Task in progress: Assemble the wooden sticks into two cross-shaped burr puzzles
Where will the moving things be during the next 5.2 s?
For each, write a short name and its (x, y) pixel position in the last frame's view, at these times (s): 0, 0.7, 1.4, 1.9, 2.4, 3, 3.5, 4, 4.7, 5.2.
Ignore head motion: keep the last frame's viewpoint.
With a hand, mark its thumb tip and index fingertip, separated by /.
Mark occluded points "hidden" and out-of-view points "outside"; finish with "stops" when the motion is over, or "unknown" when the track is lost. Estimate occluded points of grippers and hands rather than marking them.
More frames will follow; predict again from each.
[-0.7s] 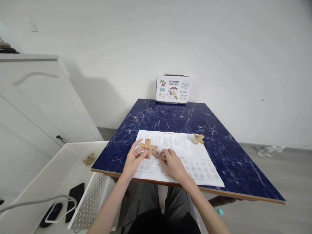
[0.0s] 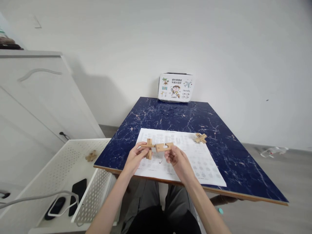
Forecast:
cross-shaped wooden stick assembly: (149, 146) (149, 148) (149, 150) (152, 151) (152, 152) (150, 153) (153, 154) (156, 155) (156, 156) (158, 157)
notched wooden stick: (164, 147) (155, 146) (153, 148) (153, 148) (154, 150) (153, 151) (154, 152) (156, 153) (155, 154) (157, 155)
left hand: (149, 149)/(147, 144) (148, 150)/(147, 143) (148, 151)/(148, 143) (150, 152)/(152, 143) (152, 153)/(151, 142) (149, 149)/(154, 153) (152, 150)/(154, 158) (155, 151)/(155, 153) (159, 166)/(154, 142) (161, 173)/(159, 148)
right hand: (172, 145)/(168, 153) (162, 148)/(159, 152) (160, 148)/(158, 154) (159, 149)/(157, 155) (158, 152)/(158, 159) (157, 153)/(159, 161) (158, 150)/(159, 160) (160, 151)/(163, 161) (161, 153)/(162, 158) (164, 153)/(164, 158)

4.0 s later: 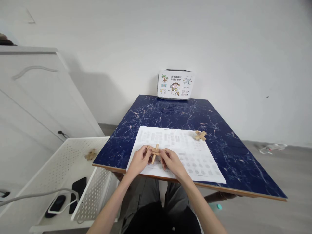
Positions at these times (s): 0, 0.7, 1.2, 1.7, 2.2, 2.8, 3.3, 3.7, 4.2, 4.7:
cross-shaped wooden stick assembly: (155, 153) (155, 154) (157, 156) (156, 157) (159, 152) (206, 144) stops
notched wooden stick: (155, 151) (154, 152) (156, 154) (155, 155) (158, 151) (206, 144) stops
left hand: (153, 149)/(154, 151) (158, 164)/(153, 140) (160, 171)/(158, 146) (160, 170)/(157, 146) (160, 167)/(156, 143) (158, 160)/(156, 146) (158, 160)/(157, 148) (157, 159)/(157, 150) (146, 151)/(146, 145) (144, 150)/(145, 147)
right hand: (159, 149)/(162, 159) (160, 151)/(161, 156) (163, 151)/(163, 156) (163, 153)/(162, 157) (165, 150)/(164, 153) (209, 144)/(212, 146) (205, 152)/(212, 152) (200, 157)/(200, 160) stops

